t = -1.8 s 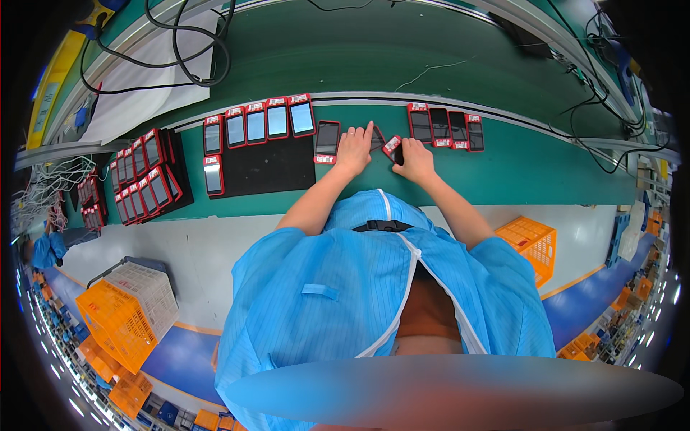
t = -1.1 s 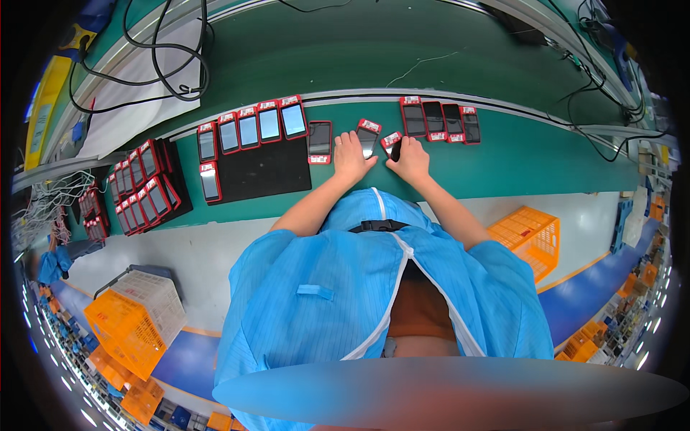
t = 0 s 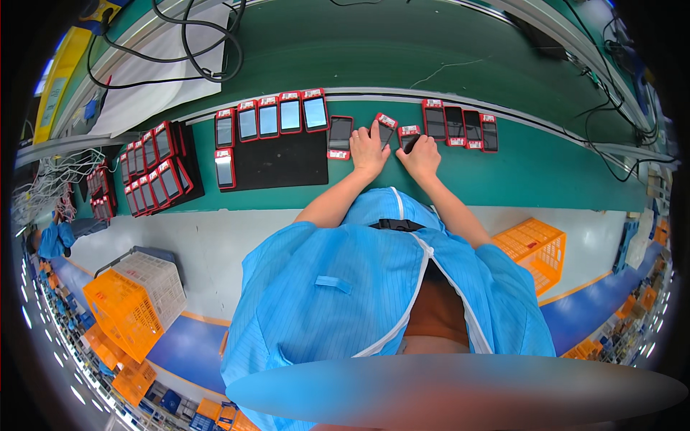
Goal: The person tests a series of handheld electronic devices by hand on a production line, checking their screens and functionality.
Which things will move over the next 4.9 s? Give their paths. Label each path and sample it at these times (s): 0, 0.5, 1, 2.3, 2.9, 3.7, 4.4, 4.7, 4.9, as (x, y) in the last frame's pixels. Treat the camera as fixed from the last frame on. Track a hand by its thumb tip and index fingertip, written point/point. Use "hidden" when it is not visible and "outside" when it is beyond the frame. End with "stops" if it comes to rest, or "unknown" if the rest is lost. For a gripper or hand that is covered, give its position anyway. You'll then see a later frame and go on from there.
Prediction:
red handheld device with screen: (382, 131) (381, 132) (380, 132) (380, 133) (255, 166) (243, 167) stops
red handheld device with screen: (411, 142) (411, 142) (410, 142) (410, 143) (290, 165) (268, 162) stops
red handheld device with screen: (434, 120) (434, 120) (434, 120) (434, 120) (434, 120) (427, 121) (382, 145) stops
red handheld device with screen: (455, 126) (455, 126) (455, 126) (455, 126) (455, 126) (447, 126) (433, 138) (431, 145) (432, 139)
left hand: (386, 147)/(375, 122) (387, 147)/(376, 137) (387, 147)/(377, 142) (387, 147)/(376, 143) (266, 173)/(258, 179) (423, 138)/(413, 99) (387, 167)/(392, 122) (389, 155)/(366, 125) (389, 152)/(366, 132)
right hand: (399, 152)/(420, 142) (399, 151)/(420, 141) (399, 150)/(420, 142) (399, 151)/(420, 142) (284, 170)/(304, 149) (438, 142)/(450, 110) (428, 164)/(439, 125) (431, 146)/(421, 138) (428, 146)/(439, 130)

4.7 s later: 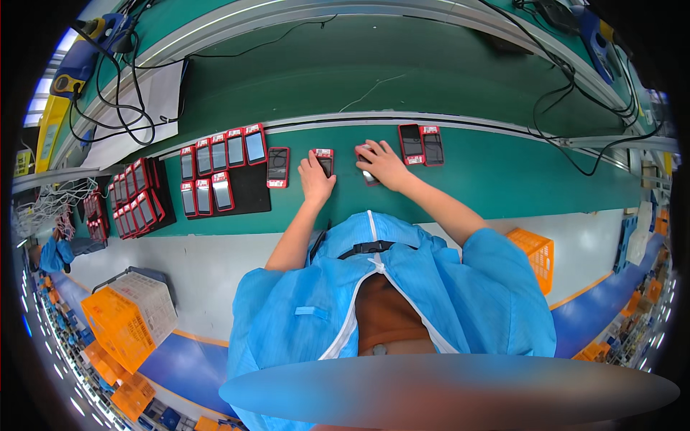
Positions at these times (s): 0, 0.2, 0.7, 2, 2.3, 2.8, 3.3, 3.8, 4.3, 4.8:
left hand: (336, 177)/(311, 150) (335, 175)/(311, 158) (335, 173)/(313, 157) (335, 172)/(318, 157) (335, 173)/(317, 157) (334, 172)/(318, 160) stops
right hand: (373, 166)/(362, 159) (372, 166)/(383, 148) (369, 170)/(383, 152) stops

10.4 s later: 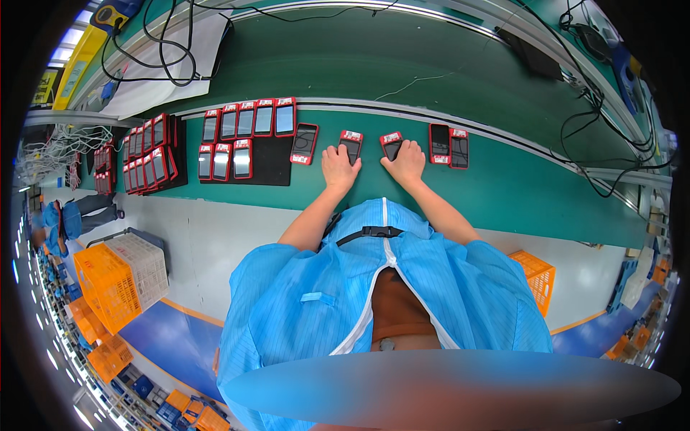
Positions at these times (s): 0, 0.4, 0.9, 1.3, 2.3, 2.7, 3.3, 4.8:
red handheld device with screen: (394, 149) (394, 149) (393, 151) (395, 150) (403, 142) (404, 143) hidden (407, 140)
red handheld device with screen: (304, 143) (304, 144) (324, 160) (323, 158) (329, 145) stops
left hand: (357, 160)/(344, 152) (312, 158)/(292, 148) (326, 144)/(337, 132) (336, 168)/(311, 158) (339, 156)/(316, 145) (340, 157)/(317, 145) stops

